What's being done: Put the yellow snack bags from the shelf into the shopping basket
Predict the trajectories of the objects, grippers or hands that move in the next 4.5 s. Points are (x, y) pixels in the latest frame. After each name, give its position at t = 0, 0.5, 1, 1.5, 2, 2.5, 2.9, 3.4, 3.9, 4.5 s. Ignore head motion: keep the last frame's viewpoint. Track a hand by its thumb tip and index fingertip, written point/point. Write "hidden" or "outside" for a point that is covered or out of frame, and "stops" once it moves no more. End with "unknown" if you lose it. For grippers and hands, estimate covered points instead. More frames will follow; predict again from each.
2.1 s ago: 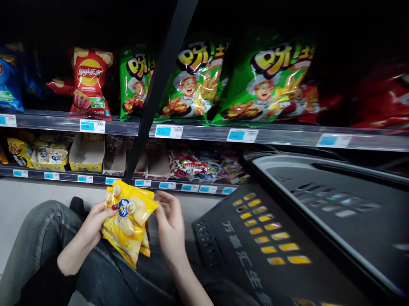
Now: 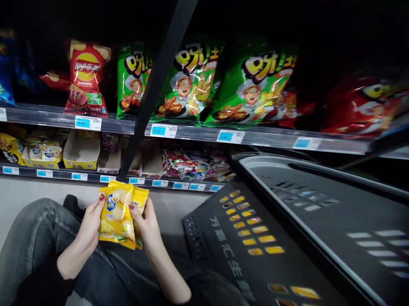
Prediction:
yellow snack bag: (137, 212) (125, 229) (125, 218) (194, 231) (173, 234) (156, 236) hidden hidden hidden hidden
yellow snack bag: (118, 215) (115, 213) (112, 211) (109, 209) (129, 248) (125, 240) (121, 221) (120, 221) (119, 216) (120, 215)
yellow snack bag: hidden hidden hidden (129, 208) (149, 230) (146, 239) hidden hidden hidden hidden
left hand: (107, 196)/(112, 195) (114, 201)/(122, 205) (110, 202)/(117, 200) (104, 194)/(97, 178) (123, 218)/(124, 212) (123, 211)/(128, 207) (110, 203)/(110, 204) (117, 209)/(115, 195) (118, 205)/(113, 195) (101, 193)/(108, 191)
right hand: (137, 201)/(136, 198) (129, 210)/(131, 200) (132, 201)/(133, 204) (172, 202)/(156, 202) unknown

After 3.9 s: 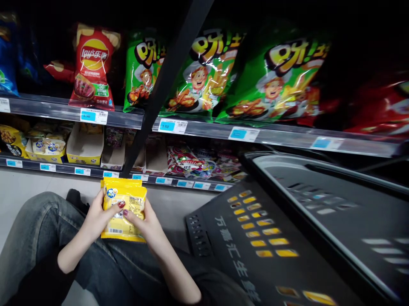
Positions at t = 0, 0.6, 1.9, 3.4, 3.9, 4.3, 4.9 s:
yellow snack bag: hidden hidden hidden (153, 203) (143, 204) (136, 205) (126, 207)
yellow snack bag: (124, 212) (126, 211) (125, 210) (120, 207) (123, 210) (125, 210) (122, 203)
left hand: (123, 201)/(118, 191) (106, 188)/(113, 187) (115, 193)/(117, 186) (117, 196)/(99, 170) (121, 197)/(113, 192) (121, 198)/(116, 192) (113, 190)/(118, 191)
right hand: (124, 209)/(129, 195) (125, 207)/(129, 197) (145, 195)/(138, 189) (150, 194)/(149, 191) (142, 201)/(134, 196) (129, 208)/(133, 194) (143, 199)/(142, 204)

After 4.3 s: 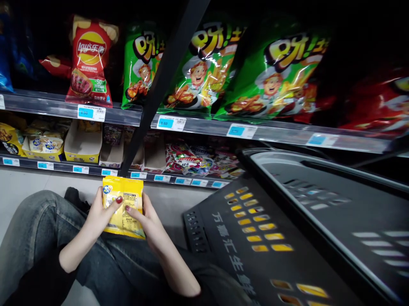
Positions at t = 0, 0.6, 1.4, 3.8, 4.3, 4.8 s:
yellow snack bag: (134, 202) (124, 204) (143, 201) outside outside hidden
yellow snack bag: (123, 207) (120, 201) (115, 192) hidden hidden (149, 247)
left hand: (119, 195)/(115, 189) (111, 188)/(117, 189) (119, 195)/(118, 190) unknown
right hand: (127, 205)/(132, 192) (141, 196)/(140, 201) (123, 214)/(111, 199) outside outside (202, 292)/(203, 271)

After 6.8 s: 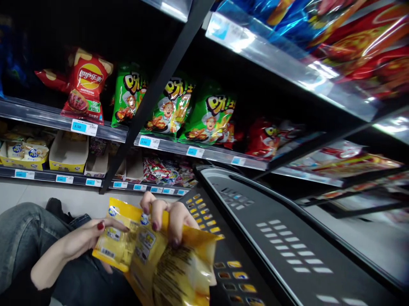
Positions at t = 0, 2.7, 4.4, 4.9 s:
yellow snack bag: (118, 235) (138, 250) (132, 288) hidden
left hand: (103, 219)/(125, 226) (139, 254)/(116, 201) unknown

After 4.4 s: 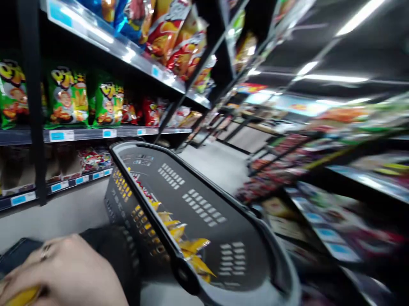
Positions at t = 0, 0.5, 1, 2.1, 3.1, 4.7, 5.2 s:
yellow snack bag: (22, 297) (328, 295) (193, 267) (194, 272) (211, 261) hidden hidden
right hand: (19, 303)/(6, 299) (350, 285)/(303, 275) (207, 260)/(200, 261) (218, 279)/(195, 262) (234, 274)/(211, 279) unknown

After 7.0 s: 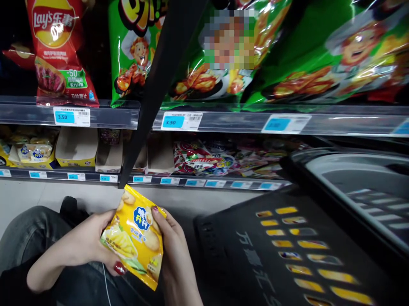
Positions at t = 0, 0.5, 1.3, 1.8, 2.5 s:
yellow snack bag: (135, 236) (135, 236) (135, 236) (138, 237) (173, 265)
left hand: (127, 275)/(136, 226) (128, 275)/(137, 227) (128, 277)/(136, 232) (128, 280)/(137, 233) (145, 272)/(147, 252)
right hand: (149, 207)/(149, 211) (149, 207)/(149, 210) (150, 207)/(149, 211) (152, 207)/(150, 210) (183, 212)/(162, 201)

